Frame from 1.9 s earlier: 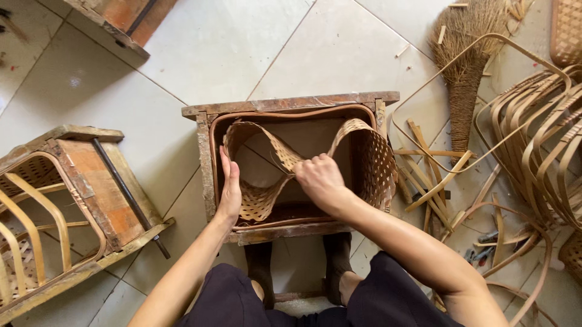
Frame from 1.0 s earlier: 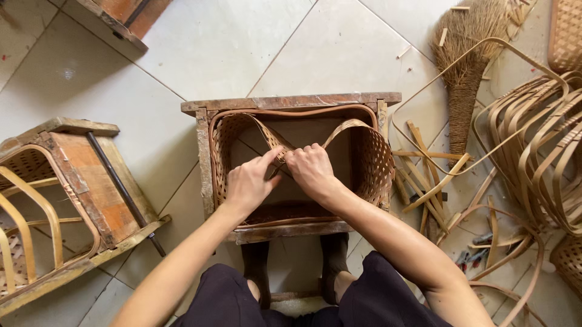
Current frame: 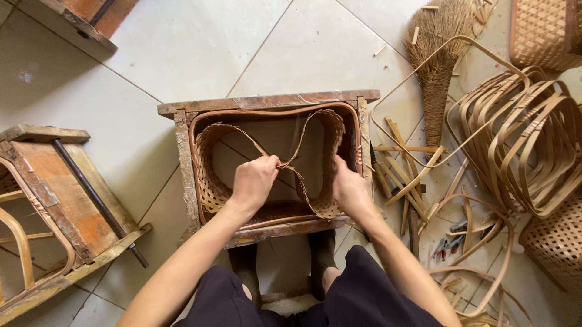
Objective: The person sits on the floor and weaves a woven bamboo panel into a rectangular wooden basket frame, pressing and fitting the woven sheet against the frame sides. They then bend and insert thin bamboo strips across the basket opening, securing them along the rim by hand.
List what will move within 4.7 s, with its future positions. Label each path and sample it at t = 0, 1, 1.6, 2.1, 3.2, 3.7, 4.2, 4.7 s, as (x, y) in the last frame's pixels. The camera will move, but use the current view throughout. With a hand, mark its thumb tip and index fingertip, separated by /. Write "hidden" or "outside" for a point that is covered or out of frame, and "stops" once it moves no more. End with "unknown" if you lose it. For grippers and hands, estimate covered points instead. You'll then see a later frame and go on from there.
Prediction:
left hand: (276, 166)/(275, 165) (288, 206)/(286, 189) (218, 223)/(212, 225) (213, 143)/(196, 105) (201, 135)/(185, 103) (214, 134)/(206, 122) (207, 133)/(198, 131) (219, 182)/(217, 167)
right hand: (341, 177)/(340, 155) (340, 167)/(343, 153) (285, 205)/(278, 199) (268, 162)/(270, 146) (263, 137)/(264, 136) (288, 153)/(278, 147) (276, 144)/(265, 137) (273, 168)/(263, 148)

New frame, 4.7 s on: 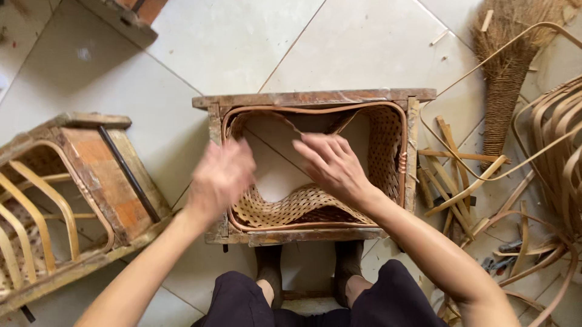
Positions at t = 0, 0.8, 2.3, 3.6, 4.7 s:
left hand: (250, 177)/(248, 162) (311, 220)/(324, 203) (325, 141)/(330, 84) (245, 252)/(246, 219) (332, 124)/(323, 88)
right hand: (307, 168)/(298, 146) (365, 229)/(364, 200) (316, 163)/(315, 155) (318, 208)/(307, 197) (300, 125)/(299, 129)

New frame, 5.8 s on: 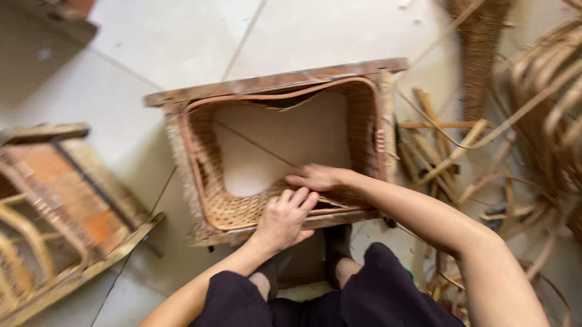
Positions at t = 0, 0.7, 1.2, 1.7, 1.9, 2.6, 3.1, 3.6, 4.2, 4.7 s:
woven bamboo panel: (284, 156) (285, 154) (284, 158) (284, 157) (285, 162) (283, 159) (297, 149) (296, 145) stops
left hand: (309, 233)/(314, 194) (308, 232)/(316, 205) (294, 122)/(286, 68) (279, 83)/(284, 68) (285, 89)/(285, 68) (280, 76)/(283, 70) (307, 162)/(302, 127) (304, 217)/(311, 191) (297, 201)/(299, 185) (296, 199)/(295, 193)
right hand: (283, 182)/(276, 177) (289, 213)/(273, 201) (282, 143)/(274, 133) (307, 94)/(306, 88) (302, 88)/(304, 87) (252, 118)/(249, 99) (276, 178)/(263, 167) (290, 204)/(272, 189) (306, 189)/(304, 185) (318, 196)/(312, 187)

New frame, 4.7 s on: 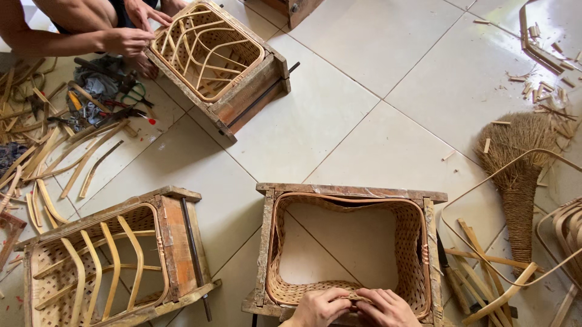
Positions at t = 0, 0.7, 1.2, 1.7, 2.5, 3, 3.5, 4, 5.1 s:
woven bamboo panel: (349, 253) (350, 255) (350, 257) (334, 267) (348, 257) stops
thin rectangular bamboo hoop: (523, 216) (523, 216) (523, 216) (570, 235) (457, 175) (376, 236) (359, 256) (357, 259) (355, 253)
left hand: (345, 309)/(346, 302) (349, 319)/(347, 305) outside/(350, 306) outside/(348, 318) (374, 262)/(388, 240) (371, 290)/(383, 291) (370, 310)/(380, 305) (360, 311)/(368, 304) (357, 302)/(360, 297)
right hand: (367, 314)/(362, 302) (360, 314)/(359, 305) outside/(360, 307) (445, 264)/(444, 257) (581, 278)/(565, 271) (442, 208)/(438, 197) (377, 213)/(378, 211) (374, 222)/(376, 220) (411, 237)/(411, 236)

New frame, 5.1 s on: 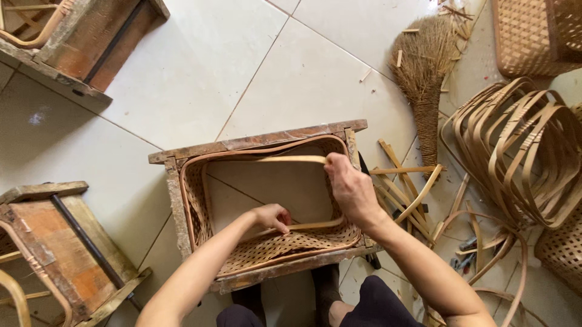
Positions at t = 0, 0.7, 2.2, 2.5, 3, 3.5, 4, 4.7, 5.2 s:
woven bamboo panel: (268, 207) (268, 207) (269, 207) (271, 207) (278, 198) (281, 192) (279, 192) (278, 200) (276, 198)
thin rectangular bamboo hoop: (275, 200) (272, 195) (270, 199) (270, 197) (271, 193) (270, 185) (269, 186) (268, 196) (268, 196)
left hand: (295, 235)/(297, 229) (276, 182)/(277, 166) (252, 173)/(252, 177) (249, 164)/(250, 170) (238, 239)/(236, 231) (227, 232)/(227, 220) (228, 229)/(228, 216) (234, 199)/(242, 194) (188, 166)/(198, 151)
right hand: (333, 164)/(334, 163) (337, 162)/(331, 148) (328, 193)/(323, 172) (314, 195)/(309, 179) (283, 222)/(274, 225) (284, 221)/(268, 221) (272, 207)/(267, 203) (283, 208)/(268, 204) (278, 146)/(263, 144)

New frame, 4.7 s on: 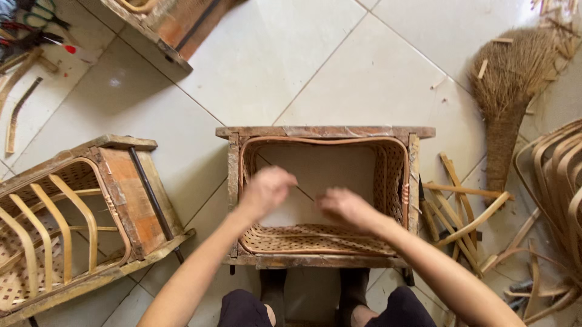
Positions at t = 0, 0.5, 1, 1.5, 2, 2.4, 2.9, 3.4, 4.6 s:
woven bamboo panel: (323, 198) (323, 196) (323, 198) (320, 198) (322, 199) (321, 199) (313, 201) (290, 200) (315, 201)
left hand: (281, 189)/(290, 185) (246, 148)/(257, 136) (247, 146)/(258, 135) (289, 232)/(293, 213) (308, 259)/(306, 253) (250, 196)/(217, 166) (239, 205)/(216, 174) (236, 206)/(206, 176) (279, 219)/(275, 198)
right hand: (327, 207)/(313, 200) (335, 145)/(321, 140) (321, 139)/(320, 111) (323, 210)/(318, 191) (317, 259)/(319, 252) (316, 258)/(318, 253) (313, 264)/(318, 260) (543, 229)/(554, 217) (566, 228)/(564, 233)

